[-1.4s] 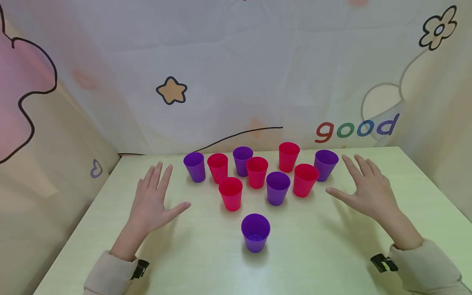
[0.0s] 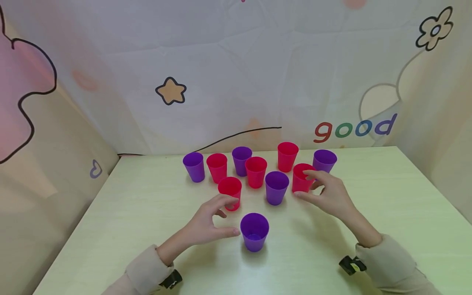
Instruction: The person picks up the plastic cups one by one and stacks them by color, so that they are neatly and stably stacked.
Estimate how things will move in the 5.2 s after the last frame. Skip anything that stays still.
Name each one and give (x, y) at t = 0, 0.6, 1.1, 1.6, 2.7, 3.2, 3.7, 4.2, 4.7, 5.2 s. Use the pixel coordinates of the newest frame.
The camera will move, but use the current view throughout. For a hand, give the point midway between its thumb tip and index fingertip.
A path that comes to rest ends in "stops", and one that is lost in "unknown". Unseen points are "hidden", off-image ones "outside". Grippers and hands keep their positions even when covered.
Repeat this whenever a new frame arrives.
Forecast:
purple plastic cup: (277, 188) (277, 188) (277, 188) (277, 188) (282, 194) (287, 200) (291, 201) (290, 198) (282, 199) (267, 204)
left hand: (241, 211) (252, 217) (254, 220) stops
right hand: (297, 182) (283, 182) (279, 180) (276, 179) (281, 185) (287, 192) (290, 193) (289, 190) (281, 190) (268, 195)

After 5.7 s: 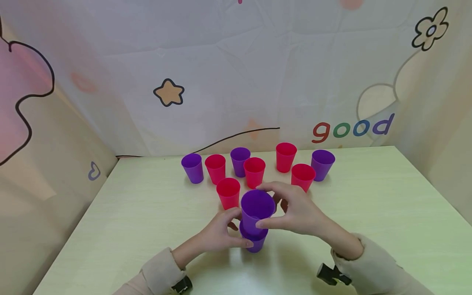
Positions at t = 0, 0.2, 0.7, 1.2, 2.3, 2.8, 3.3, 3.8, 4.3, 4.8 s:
purple plastic cup: (257, 211) (255, 215) (254, 221) (253, 224) stops
right hand: (257, 203) (255, 208) (254, 214) (253, 220) (285, 199) (310, 179) (322, 164) (325, 158) (324, 159) (321, 158)

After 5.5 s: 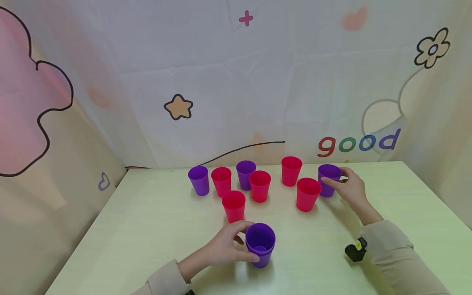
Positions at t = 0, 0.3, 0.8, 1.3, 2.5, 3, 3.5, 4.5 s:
purple plastic cup: (328, 179) (331, 177) (333, 172) (333, 169) (319, 179) (305, 185) (294, 195) (271, 212)
right hand: (326, 170) (328, 168) (331, 163) (332, 161) (318, 171) (304, 176) (295, 186) (272, 203)

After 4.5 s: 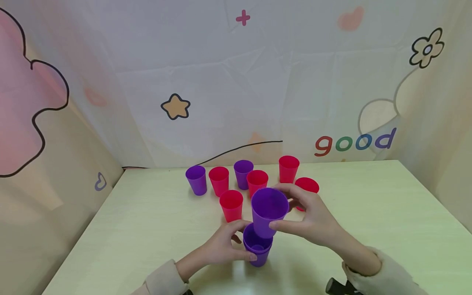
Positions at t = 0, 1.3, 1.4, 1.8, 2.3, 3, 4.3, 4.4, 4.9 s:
purple plastic cup: (268, 211) (259, 231) stops
left hand: (259, 235) (259, 234) (259, 235) (259, 234) (252, 224) stops
right hand: (269, 202) (260, 224) (260, 225) (259, 229) (270, 212) (267, 181) (247, 164) stops

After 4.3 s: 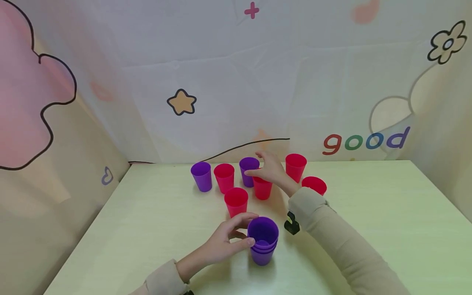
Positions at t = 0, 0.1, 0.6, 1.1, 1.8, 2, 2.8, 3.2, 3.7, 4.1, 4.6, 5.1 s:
purple plastic cup: (249, 171) (249, 171) (250, 171) (250, 168) (249, 158) (252, 155) (260, 158) (267, 160) (276, 163) (280, 169) (278, 184) (273, 200)
right hand: (252, 162) (252, 162) (251, 165) (252, 162) (252, 153) (254, 151) (262, 151) (267, 153) (278, 152) (282, 158) (280, 173) (275, 189)

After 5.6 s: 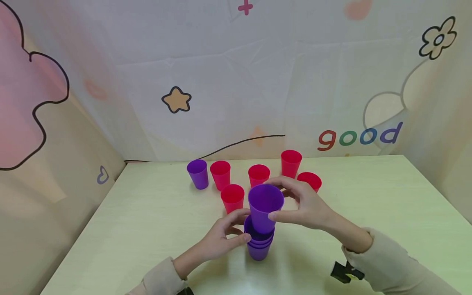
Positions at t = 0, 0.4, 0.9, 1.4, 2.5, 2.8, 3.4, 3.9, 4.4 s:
purple plastic cup: (265, 207) (263, 212) (261, 218) (260, 223) stops
right hand: (265, 196) (265, 202) (262, 210) (260, 216) (251, 176) (241, 168) (228, 161) (215, 160) (206, 160)

